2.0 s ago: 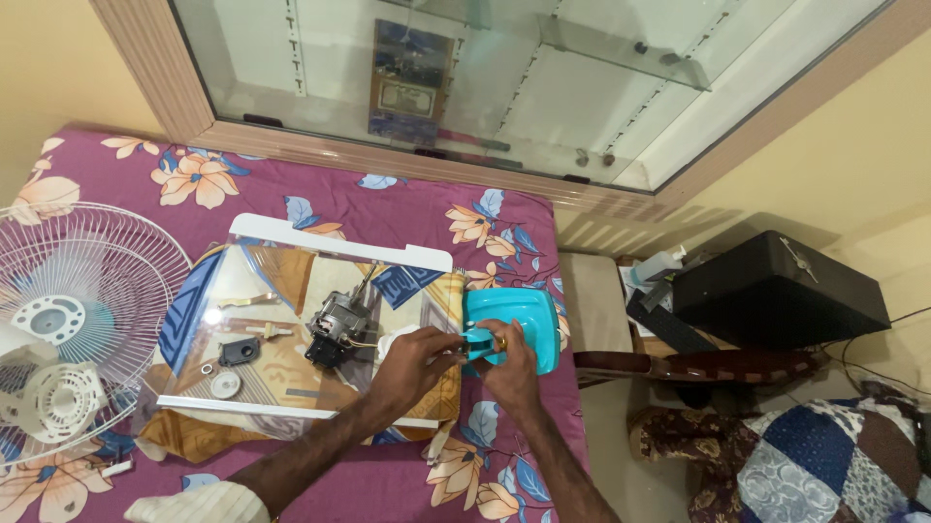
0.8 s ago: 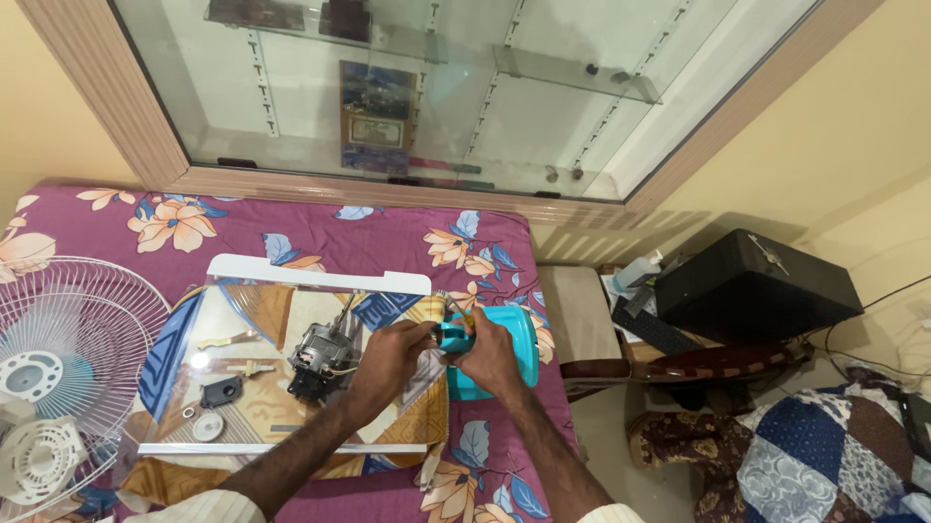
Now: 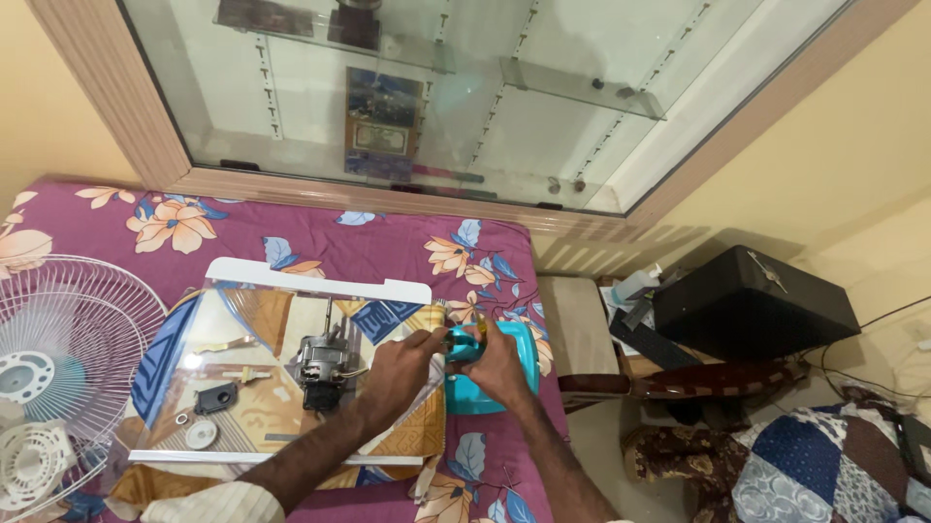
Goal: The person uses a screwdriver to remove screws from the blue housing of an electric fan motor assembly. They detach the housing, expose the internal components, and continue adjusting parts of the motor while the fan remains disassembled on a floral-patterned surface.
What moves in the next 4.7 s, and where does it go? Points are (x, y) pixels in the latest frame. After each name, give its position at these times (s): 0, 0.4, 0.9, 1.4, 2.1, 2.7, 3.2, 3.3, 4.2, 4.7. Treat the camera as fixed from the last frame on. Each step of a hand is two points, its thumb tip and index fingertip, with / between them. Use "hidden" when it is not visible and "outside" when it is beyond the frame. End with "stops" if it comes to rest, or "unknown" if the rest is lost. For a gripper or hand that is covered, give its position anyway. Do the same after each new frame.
turquoise fan base with stand: (487, 363) (482, 362) (483, 361) (484, 359) (478, 373) (482, 392) (484, 402) (489, 407) (504, 424) (501, 423)
yellow-handled screwdriver: (480, 325) (475, 326) (482, 320) (491, 320) (487, 324) (501, 322) (509, 344) (520, 350) (542, 373) (547, 374)
left hand: (426, 354)/(443, 326) (427, 361)/(424, 325) (431, 357)/(437, 316) (446, 349)/(449, 313) (457, 366)/(448, 331) (464, 367)/(461, 336) (469, 378)/(460, 364) (476, 381)/(472, 367) (495, 407)/(506, 399) (491, 415)/(508, 410)
right hand: (442, 366)/(469, 333) (433, 362)/(459, 336) (443, 360)/(468, 335) (452, 356)/(476, 327) (472, 335)/(482, 332) (481, 337)/(501, 341) (490, 358)/(490, 354) (501, 361)/(498, 357) (520, 390)/(536, 396) (515, 387)/(536, 389)

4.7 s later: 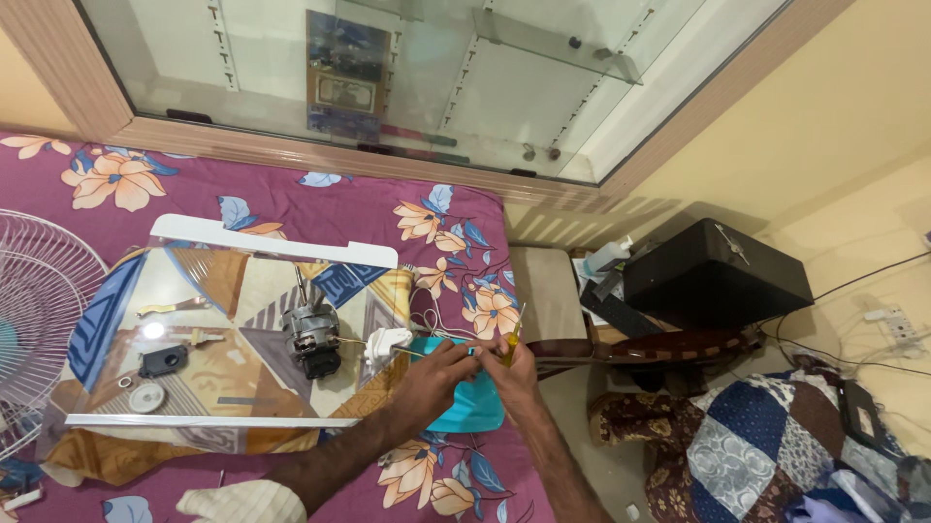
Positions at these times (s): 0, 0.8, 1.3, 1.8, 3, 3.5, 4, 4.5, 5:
turquoise fan base with stand: (464, 385) (463, 387) (446, 359) (435, 338) (449, 354) (460, 360) (462, 367) (454, 379) (437, 362)
yellow-handled screwdriver: (512, 337) (502, 339) (451, 314) (403, 292) hidden hidden (406, 312) (421, 313) (428, 315)
metal fan motor: (314, 338) (314, 338) (298, 343) (289, 337) (275, 337) (288, 342) (278, 349) stops
white plastic neck bracket: (386, 346) (386, 346) (374, 334) (328, 336) (329, 329) (332, 344) (333, 346) hidden hidden
left hand: (454, 377)/(471, 371) (461, 367)/(466, 330) (390, 351)/(385, 316) (308, 367)/(316, 349) (341, 339)/(338, 313) (347, 348)/(345, 329) (353, 345)/(348, 317) (361, 340)/(354, 314) (391, 349)/(394, 324)
right hand: (480, 350)/(500, 352) (473, 377)/(490, 349) (420, 356)/(449, 319) (394, 340)/(401, 281) (405, 355)/(406, 298) (414, 365)/(410, 319) (417, 371)/(418, 323) (416, 372)/(426, 313) (412, 363)/(425, 326)

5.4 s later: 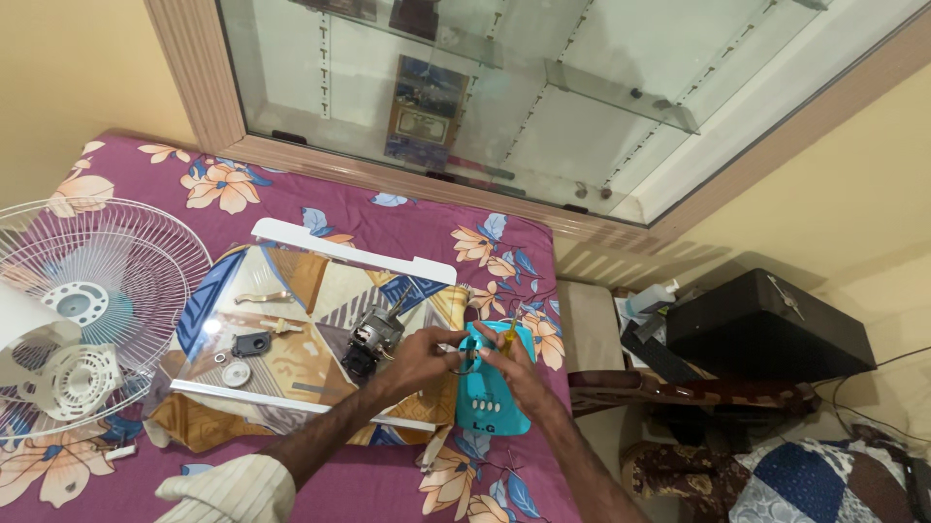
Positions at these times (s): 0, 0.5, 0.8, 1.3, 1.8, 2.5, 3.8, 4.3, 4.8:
yellow-handled screwdriver: (509, 337) (498, 334) (502, 336) (507, 334) (511, 336) (479, 348) (479, 351) (515, 343) (527, 342)
left hand: (460, 357)/(464, 335) (456, 354)/(461, 335) (462, 358)/(467, 340) (466, 360)/(467, 344) (475, 358)/(476, 341) (433, 362)/(444, 346) (433, 370)/(447, 348) (456, 377)/(469, 341) (466, 362)/(470, 331)
right hand: (485, 351)/(494, 342) (471, 352)/(485, 342) (478, 357)/(485, 340) (482, 360)/(492, 344) (490, 364)/(497, 345) (441, 379)/(459, 345) (446, 379)/(466, 358) (481, 375)/(500, 351) (493, 361)/(516, 347)

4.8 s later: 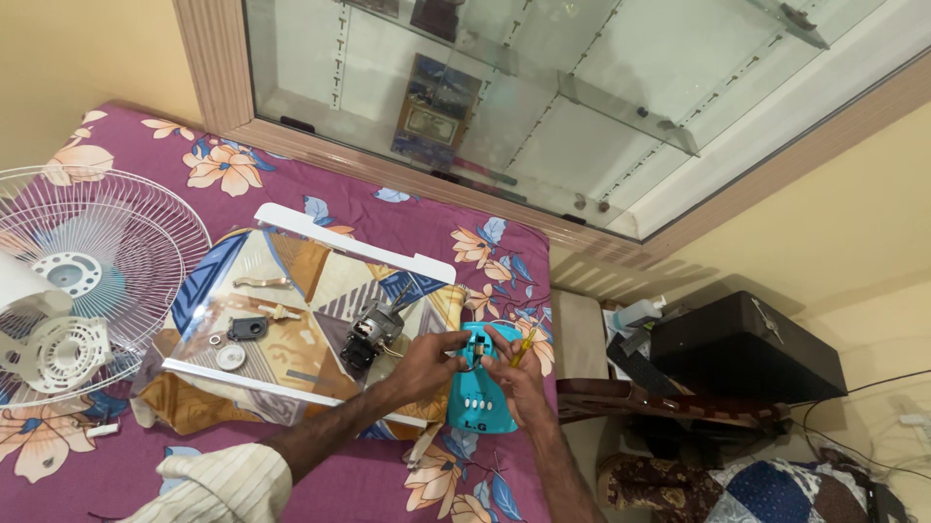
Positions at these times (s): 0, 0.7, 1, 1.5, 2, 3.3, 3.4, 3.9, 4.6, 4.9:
yellow-handled screwdriver: (524, 346) (537, 342) (535, 344) (521, 345) (483, 389) (475, 377) (476, 378) (477, 376) (480, 389) (482, 387)
left hand: (462, 361)/(469, 331) (472, 371)/(484, 342) (471, 366)/(486, 335) (478, 376)/(493, 332) (470, 374)/(478, 333) stops
right hand: (490, 362)/(512, 350) (504, 359)/(522, 348) (501, 363)/(522, 350) (487, 363)/(508, 349) (486, 397)/(478, 407) (481, 379)/(467, 397) (481, 378)/(468, 394) (481, 363)/(472, 377) (489, 377)/(471, 394) (489, 375)/(476, 390)

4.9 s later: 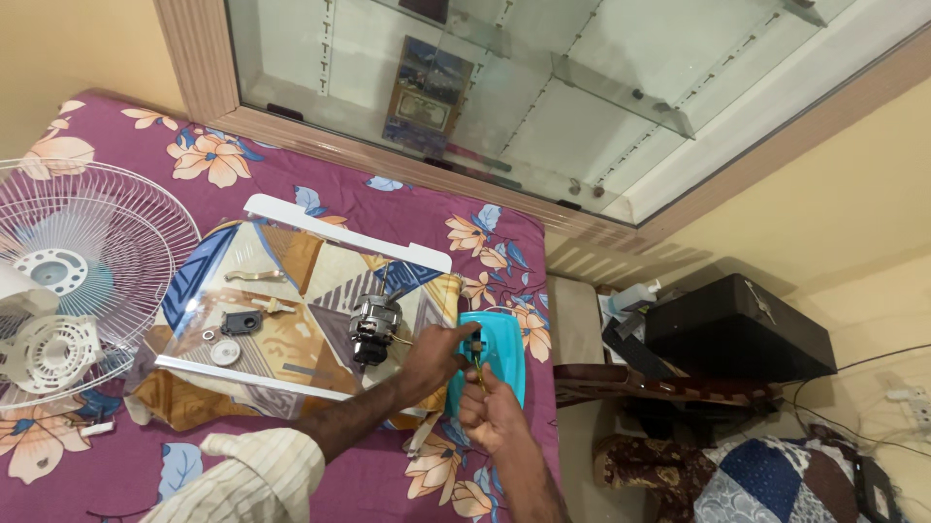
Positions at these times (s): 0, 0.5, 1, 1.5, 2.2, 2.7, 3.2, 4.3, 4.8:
turquoise fan base with stand: (489, 360) (488, 360) (484, 365) (489, 386) (524, 364) (536, 352) stops
yellow-handled screwdriver: (480, 375) (469, 373) (520, 351) (479, 340) hidden hidden hidden hidden hidden
white plastic neck bracket: hidden hidden hidden hidden (421, 336) (440, 342) (433, 347) (422, 358) (422, 358)
left hand: (465, 361)/(478, 326) (465, 355)/(474, 316) (467, 357)/(471, 316) (433, 359)/(456, 326) (427, 350)/(431, 314) (439, 348)/(435, 328) (432, 342)/(426, 313) (434, 331)/(431, 322) (431, 330)/(428, 321)
right hand: (486, 363)/(474, 379) (478, 364)/(459, 375) (484, 366)/(503, 370) (451, 373)/(480, 342) (468, 359)/(481, 321) (479, 346)/(484, 310) (470, 352)/(483, 310) stops

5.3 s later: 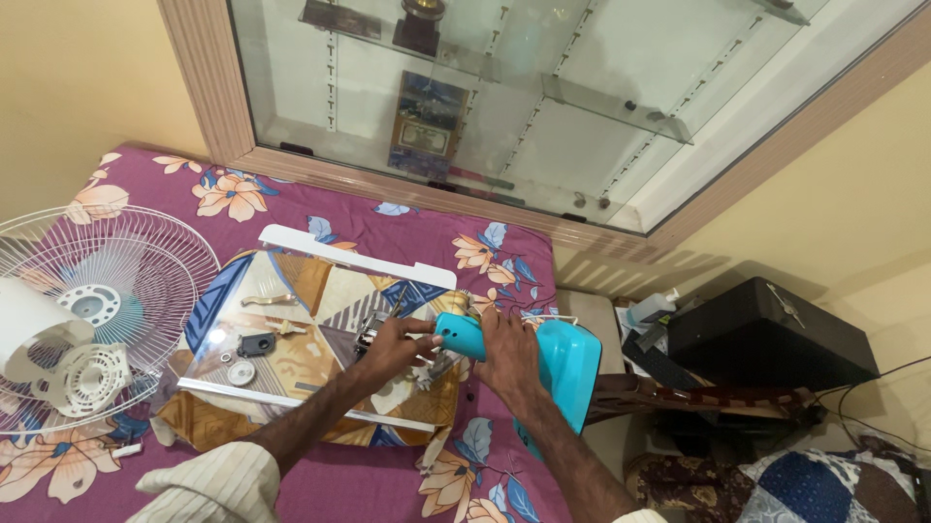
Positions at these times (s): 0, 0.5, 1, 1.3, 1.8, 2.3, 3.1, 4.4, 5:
turquoise fan base with stand: (541, 368) (512, 372) (497, 384) (493, 380) (494, 381) (495, 380) (499, 385) (507, 366) (507, 364)
yellow-handled screwdriver: hidden (494, 324) (494, 341) (488, 347) (495, 342) (493, 340) (481, 334) hidden (461, 356)
metal fan motor: (374, 333) (374, 333) (374, 333) (374, 333) (374, 333) (374, 333) (374, 333) (356, 335) (355, 341)
left hand: (438, 340)/(440, 333) (453, 347)/(461, 340) (452, 367)/(462, 353) (456, 361)/(457, 354) (453, 360)/(458, 342) (455, 356)/(455, 341) (436, 345)/(440, 340) (359, 355)/(339, 318) (351, 357)/(326, 325)
right hand: (479, 366)/(486, 319) (477, 366)/(496, 331) (473, 379)/(487, 338) (469, 382)/(481, 345) (473, 376)/(489, 340) (471, 376)/(486, 342) (467, 378)/(483, 339) (464, 361)/(480, 313) (467, 367)/(470, 336)

